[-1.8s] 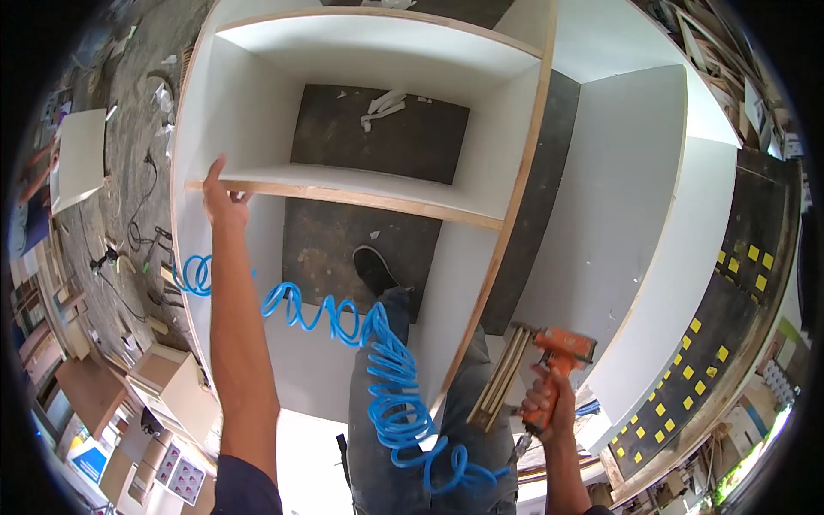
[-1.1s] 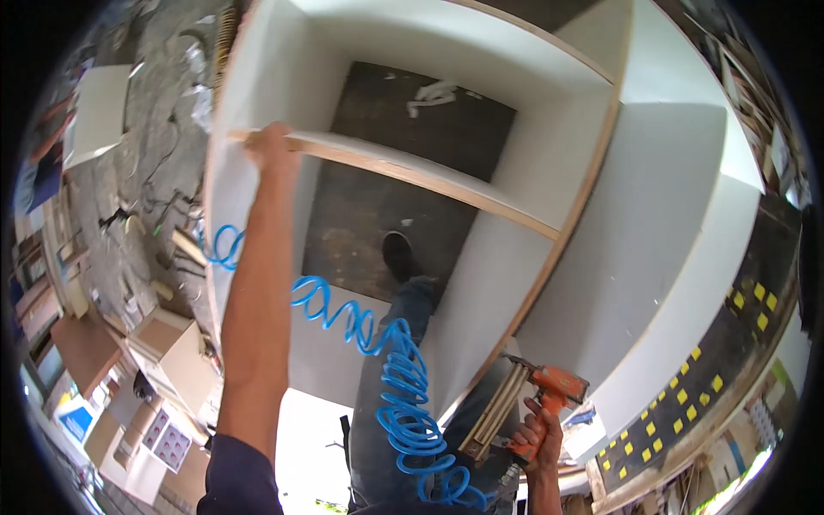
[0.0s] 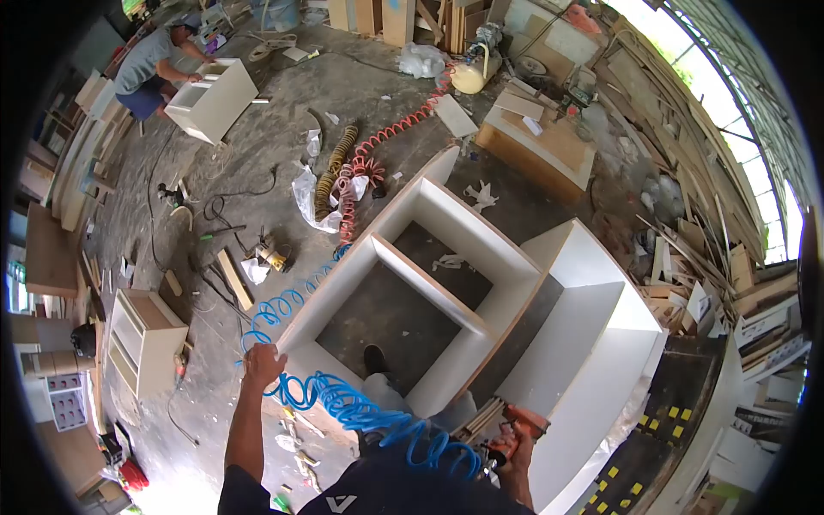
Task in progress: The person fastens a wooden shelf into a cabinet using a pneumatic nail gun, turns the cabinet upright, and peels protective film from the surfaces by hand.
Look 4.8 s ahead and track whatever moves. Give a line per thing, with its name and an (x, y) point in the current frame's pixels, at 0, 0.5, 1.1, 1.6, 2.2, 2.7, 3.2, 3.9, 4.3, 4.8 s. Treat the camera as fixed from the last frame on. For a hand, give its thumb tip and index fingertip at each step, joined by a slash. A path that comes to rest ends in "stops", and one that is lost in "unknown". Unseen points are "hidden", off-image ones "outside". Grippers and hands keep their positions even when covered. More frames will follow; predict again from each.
orange pneumatic nail gun: (511, 430) (475, 403) (472, 354) (434, 251) (472, 285) (445, 309) (379, 154) (410, 129) (430, 123) (366, 125)
blue coiled air hose: (345, 402) (298, 410) (298, 400) (223, 264) (287, 214) (335, 186) (357, 133) stops
left hand: (285, 359)/(274, 357) (230, 370)/(230, 374) (243, 374)/(245, 375) (115, 143)/(118, 151) (230, 124)/(227, 124) (309, 91)/(301, 92) (382, 62)/(383, 67) (383, 117)/(396, 117) (415, 131)/(416, 123) (351, 138)/(351, 127)
right hand: (515, 425)/(505, 428) (470, 409)/(464, 409) (478, 355)/(467, 349) (434, 252)/(429, 257) (467, 277)/(467, 281) (449, 303)/(442, 303) (381, 147)/(376, 146) (396, 106)/(390, 121) (354, 282)/(355, 284) (371, 270)/(375, 271)

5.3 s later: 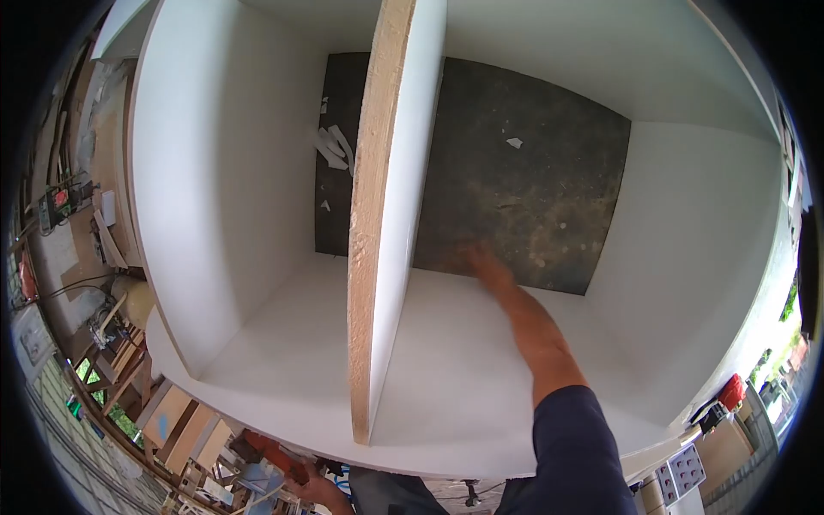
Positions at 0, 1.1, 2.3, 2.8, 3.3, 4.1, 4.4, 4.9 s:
orange pneumatic nail gun: (273, 456) outside (400, 438) (354, 452) hidden hidden hidden hidden
white wooden shelf panel: (390, 212) (390, 212) (390, 212) (400, 212) (385, 180) (373, 188) stops
left hand: (301, 457)/(291, 461) outside (370, 452)/(365, 430) (388, 393)/(387, 366) (325, 322)/(359, 308) (315, 366)/(314, 347) (311, 369)/(312, 350) (308, 371)/(309, 350)
right hand: (479, 266)/(463, 253) outside (386, 435)/(388, 432) (365, 459)/(381, 427) (337, 437)/(363, 411) (315, 440)/(328, 405) (318, 445)/(326, 406) (321, 447)/(327, 407)

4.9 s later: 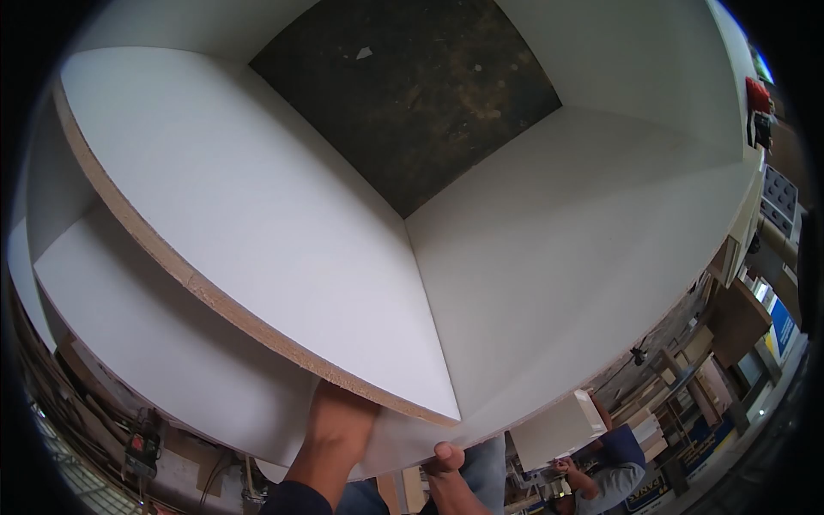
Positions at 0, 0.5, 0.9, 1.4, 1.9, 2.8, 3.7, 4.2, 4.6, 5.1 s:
white wooden shelf panel: (270, 219) (268, 221) (271, 221) (272, 221) (281, 216) (254, 204) (254, 203) (261, 212) (281, 226) (328, 263)
left hand: (374, 394)/(365, 374) (375, 393)/(366, 376) (374, 388)/(366, 372) (377, 378)/(370, 363) (327, 384)/(341, 370) (332, 330)/(352, 307) (359, 317)/(367, 308) (352, 327)/(372, 304) (372, 309)/(369, 291) (381, 333)/(382, 293)
right hand: (440, 446)/(425, 404) (438, 443)/(424, 404) (438, 442)/(424, 402) (437, 441)/(427, 400) (411, 413)/(436, 386) (414, 401)/(446, 370) (407, 402)/(430, 386) (488, 418)/(479, 372) (461, 337)/(452, 341) (439, 288)/(427, 274)

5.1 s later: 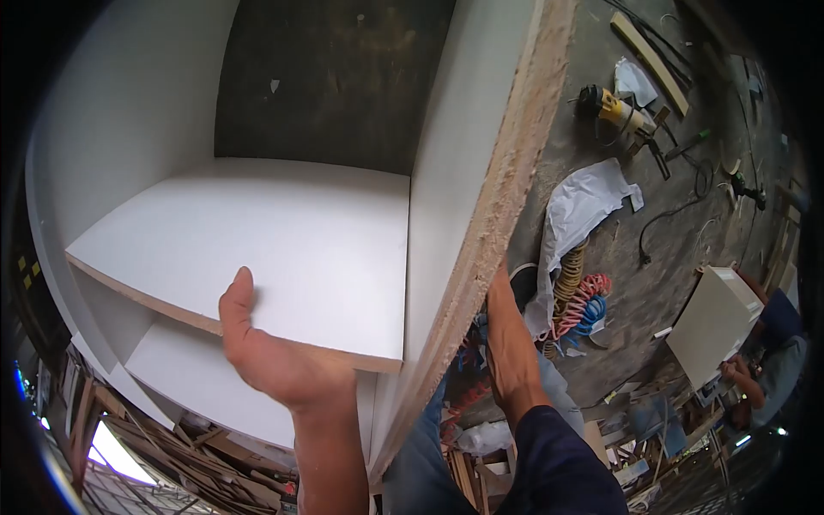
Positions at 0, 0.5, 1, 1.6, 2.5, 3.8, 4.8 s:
white wooden shelf panel: (264, 251) (272, 259) (273, 259) (274, 261) (276, 262) (273, 258) (227, 247)
left hand: (236, 280)/(261, 248) (241, 283)/(263, 250) (256, 293)/(273, 261) (279, 298)/(263, 283) (260, 300)/(267, 275) (260, 291)/(270, 271) (271, 279)/(291, 281)
right hand: (483, 221)/(470, 215) (468, 226)/(453, 212) (462, 226)/(447, 214) (472, 230)/(458, 216) (461, 227)/(448, 216) (464, 232)/(450, 220) (503, 313)/(485, 308)

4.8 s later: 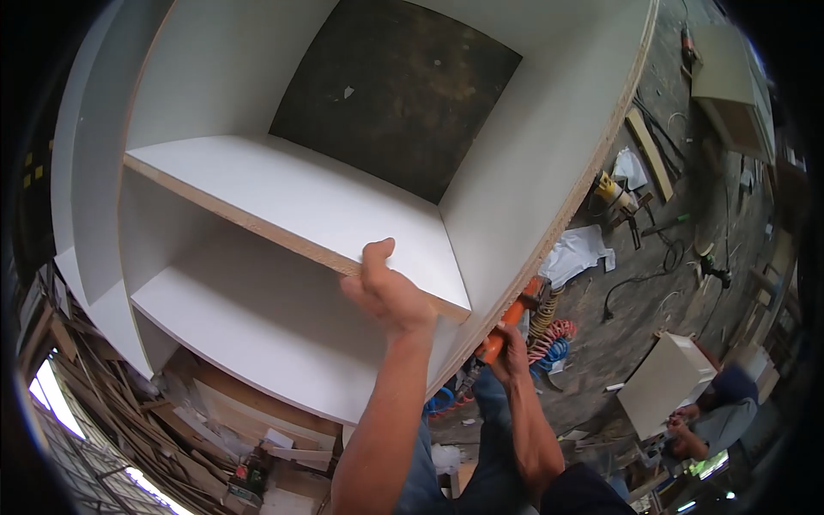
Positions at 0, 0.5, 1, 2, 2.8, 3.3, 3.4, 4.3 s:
orange pneumatic nail gun: (505, 322) (531, 325) (537, 357) (533, 366) (535, 365) (538, 367) stops
blue coiled air hose: (440, 400) (440, 400) (432, 458) (442, 476) (442, 479) (445, 481) (449, 480) (457, 472)
right hand: (501, 319)/(486, 315) (510, 339)/(504, 361) (543, 371)/(506, 353) (534, 385)/(518, 399) (532, 381)/(500, 368) (560, 376)/(508, 360) (582, 379)/(524, 359) (562, 360)/(520, 352)

